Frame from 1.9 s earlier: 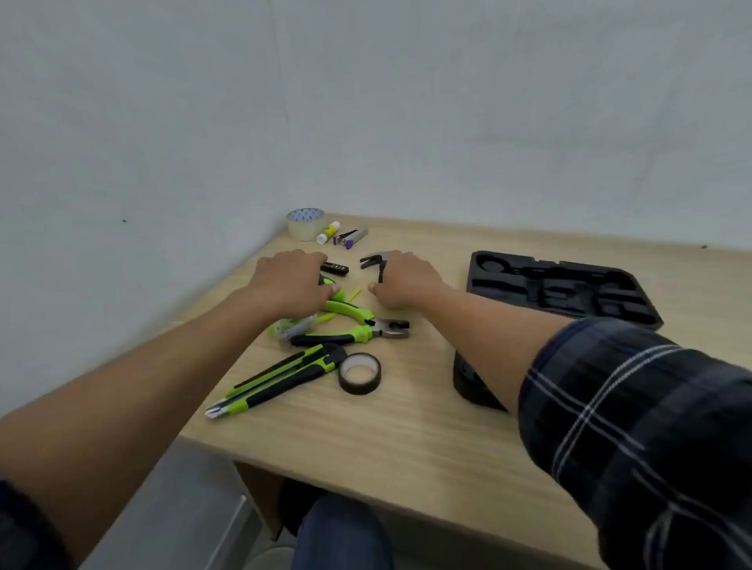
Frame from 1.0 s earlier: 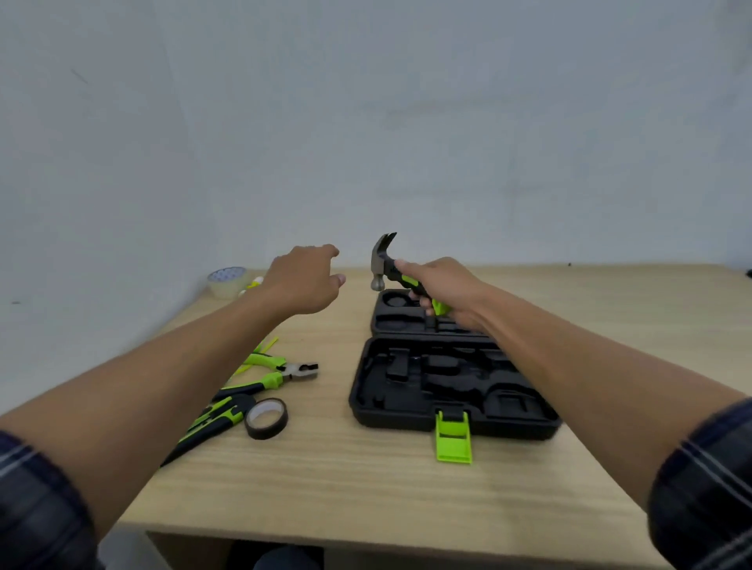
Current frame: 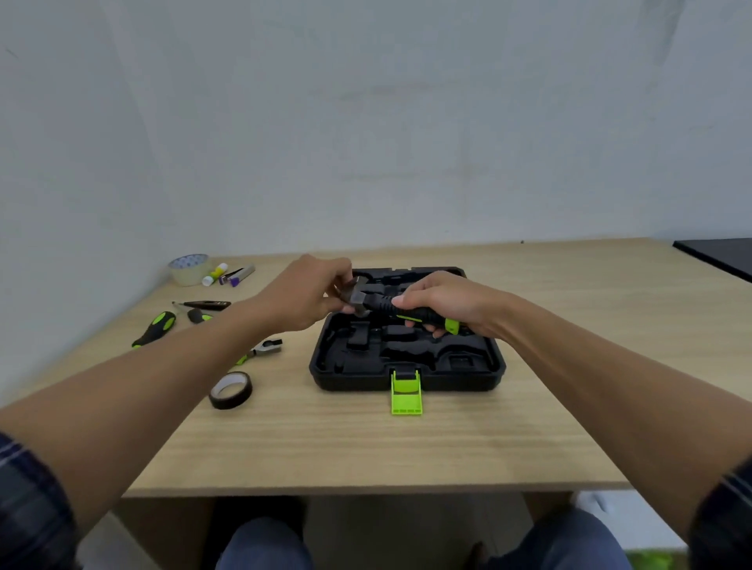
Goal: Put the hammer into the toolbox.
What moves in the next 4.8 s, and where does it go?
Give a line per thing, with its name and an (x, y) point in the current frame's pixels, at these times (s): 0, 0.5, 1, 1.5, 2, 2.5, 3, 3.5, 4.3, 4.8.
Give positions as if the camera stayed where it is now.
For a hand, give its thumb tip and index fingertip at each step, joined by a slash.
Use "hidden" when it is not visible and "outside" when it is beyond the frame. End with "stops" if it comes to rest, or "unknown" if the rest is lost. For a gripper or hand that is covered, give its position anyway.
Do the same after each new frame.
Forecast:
claw hammer with black and green handle: (399, 309) (370, 335) (370, 348) (381, 352) stops
left hand: (349, 311)/(344, 293) (316, 314)/(318, 303) (344, 339)/(339, 319) (369, 347)/(374, 328) (372, 390)/(372, 337) (374, 388)/(376, 333) (371, 361)/(379, 343) (368, 356)/(378, 339) (375, 392)/(375, 333) (384, 391)/(369, 332)
right hand: (393, 299)/(403, 317) (367, 343)/(370, 330) (363, 353)/(367, 338) (411, 337)/(410, 336) (399, 385)/(405, 343) (403, 383)/(406, 346) (396, 356)/(399, 349) (396, 352)/(395, 341) (389, 379)/(385, 337) (397, 390)/(404, 359)

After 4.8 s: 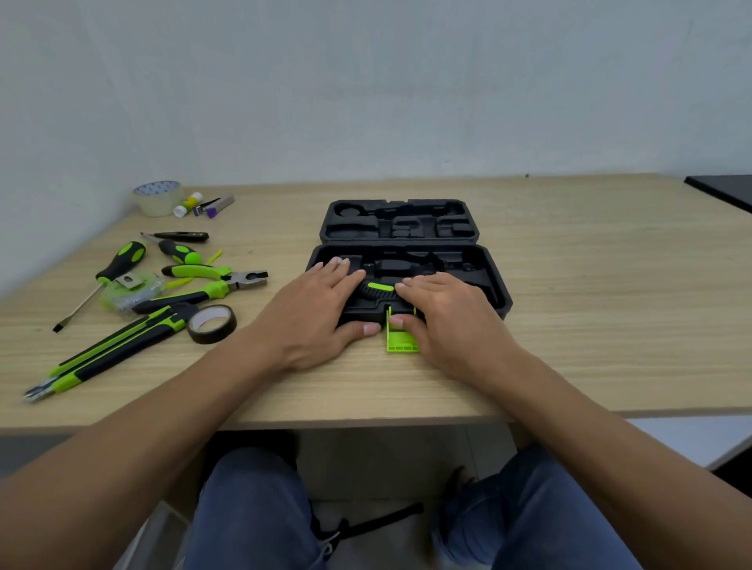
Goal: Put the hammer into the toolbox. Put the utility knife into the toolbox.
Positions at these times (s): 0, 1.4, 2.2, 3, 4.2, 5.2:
claw hammer with black and green handle: (376, 291) (376, 291) (330, 282) (369, 288) stops
black and green utility knife: (114, 348) (114, 348) (114, 348) (95, 352) (414, 185) (411, 204)
left hand: (382, 324)/(365, 263) (383, 321)/(364, 265) (316, 282)/(317, 262) (44, 317)/(62, 304) (342, 156)/(344, 151) (400, 212)/(401, 203)
right hand: (396, 323)/(403, 292) (390, 305)/(404, 287) (307, 266)/(323, 262) (112, 355)/(112, 322) (418, 194)/(428, 177) (417, 214)/(420, 200)

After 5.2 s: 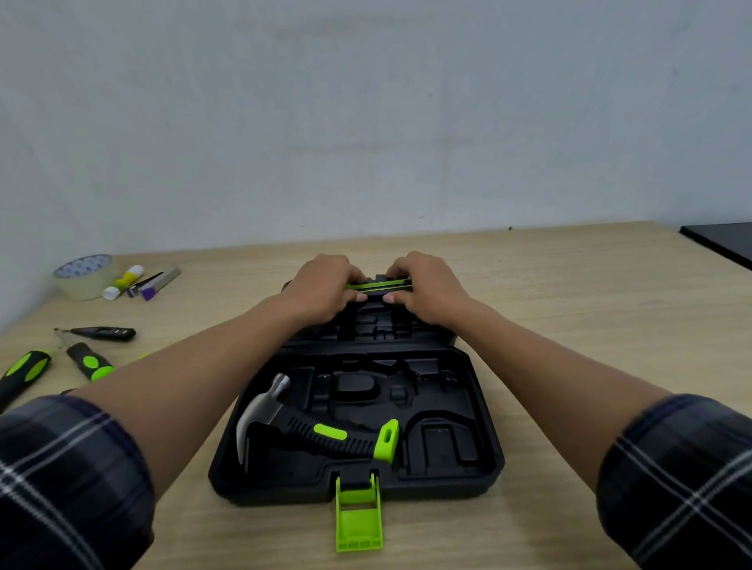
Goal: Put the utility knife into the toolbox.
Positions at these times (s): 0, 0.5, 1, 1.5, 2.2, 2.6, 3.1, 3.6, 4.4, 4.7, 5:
left hand: (365, 295)/(367, 281) (357, 298)/(362, 286) (359, 297)/(360, 284) (363, 295)/(361, 286) (362, 295)/(360, 286) (361, 295)/(359, 286) (362, 296)/(358, 288) (363, 296)/(360, 288) (365, 297)/(354, 263) (368, 297)/(355, 270) (367, 297)/(356, 272)
right hand: (385, 298)/(389, 278) (405, 292)/(404, 274) (402, 296)/(403, 277) (402, 298)/(404, 279) (401, 295)/(404, 278) (399, 295)/(403, 280) (413, 270)/(429, 265) (431, 281)/(423, 277) (412, 297)/(422, 287) (410, 299)/(419, 293) (404, 295)/(421, 280)

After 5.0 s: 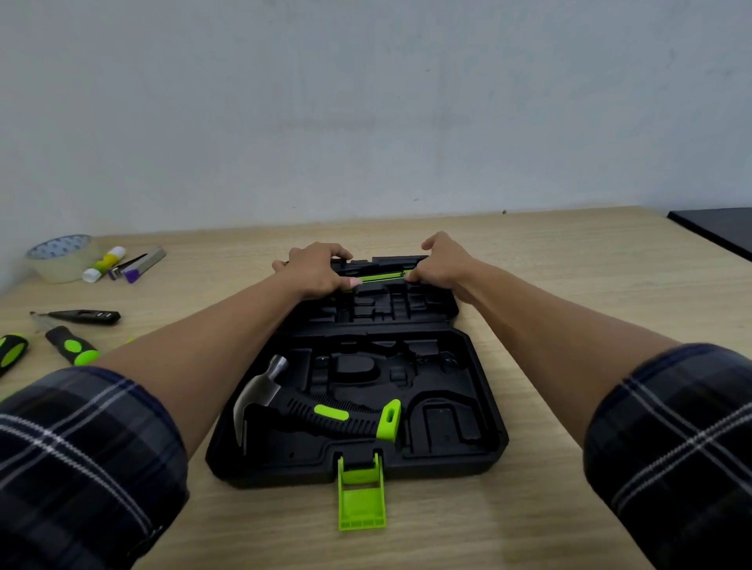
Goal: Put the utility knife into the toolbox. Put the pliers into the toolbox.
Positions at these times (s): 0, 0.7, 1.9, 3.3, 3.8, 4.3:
black and green utility knife: (381, 276) (377, 279) (374, 280) (370, 288) stops
pliers with green and black handles: (68, 378) (68, 378) (68, 378) (83, 403) (134, 338) (221, 290)
left hand: (363, 278)/(351, 254) (364, 282)/(355, 259) (337, 272)/(338, 251) outside outside (84, 253)/(111, 242)
right hand: (401, 277)/(417, 262) (384, 282)/(386, 267) (401, 288)/(419, 257) (23, 470)/(65, 425) (38, 362)/(80, 361) (149, 290)/(185, 296)

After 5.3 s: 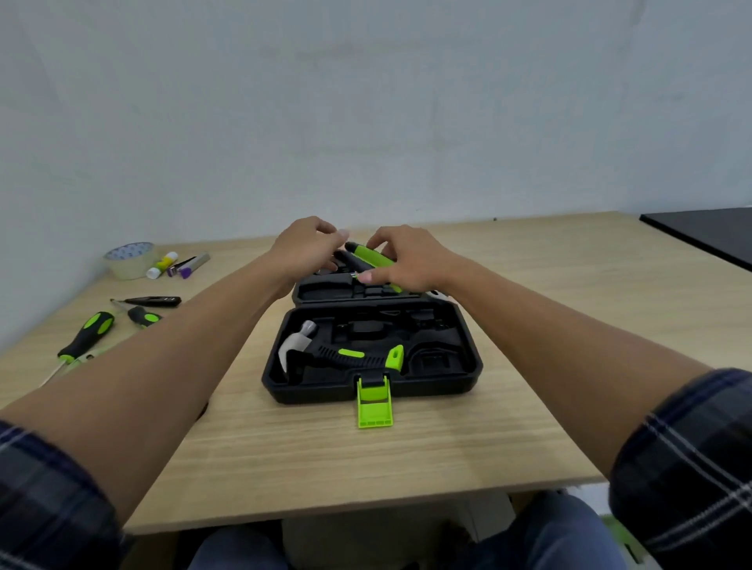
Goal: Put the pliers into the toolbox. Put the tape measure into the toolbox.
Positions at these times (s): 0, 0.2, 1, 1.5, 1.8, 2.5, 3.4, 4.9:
pliers with green and black handles: (378, 263) (380, 297) (374, 320) (387, 322) (385, 322) stops
left hand: (345, 228)/(340, 233) (357, 290)/(358, 280) (343, 334)/(341, 311) (363, 326)/(359, 309) (364, 330)/(357, 296) (366, 333)/(354, 269) (365, 307)/(368, 291) (208, 292)/(210, 286)
right hand: (357, 278)/(366, 248) (365, 320)/(365, 283) (367, 334)/(370, 306) (392, 326)/(410, 320) (392, 328)/(412, 311) (382, 324)/(427, 286) (398, 310)/(418, 290) (245, 303)/(263, 274)

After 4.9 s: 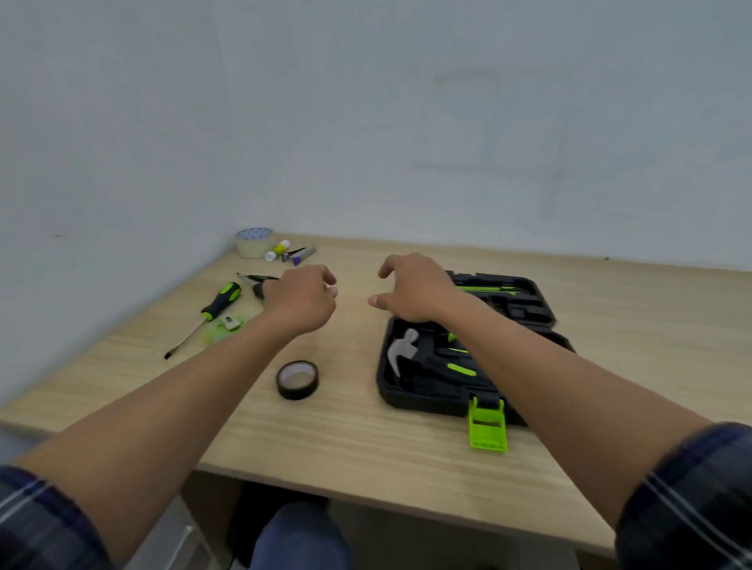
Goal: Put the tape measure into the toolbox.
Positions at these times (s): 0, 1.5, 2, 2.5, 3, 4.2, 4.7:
clear and green tape measure: (224, 329) (349, 236) (469, 285) (512, 317) (538, 329) (540, 331) (546, 360)
left hand: (333, 282)/(332, 277) (362, 255)/(350, 229) (476, 306)/(474, 279) (522, 326)/(507, 309) (562, 318)/(546, 345) (549, 373)/(555, 308) (565, 390)/(557, 358)
right hand: (366, 299)/(382, 275) (321, 266)/(360, 221) (522, 306)/(511, 293) (551, 308)/(535, 311) (584, 314)/(565, 311) (573, 313)/(578, 327) (581, 334)/(581, 344)

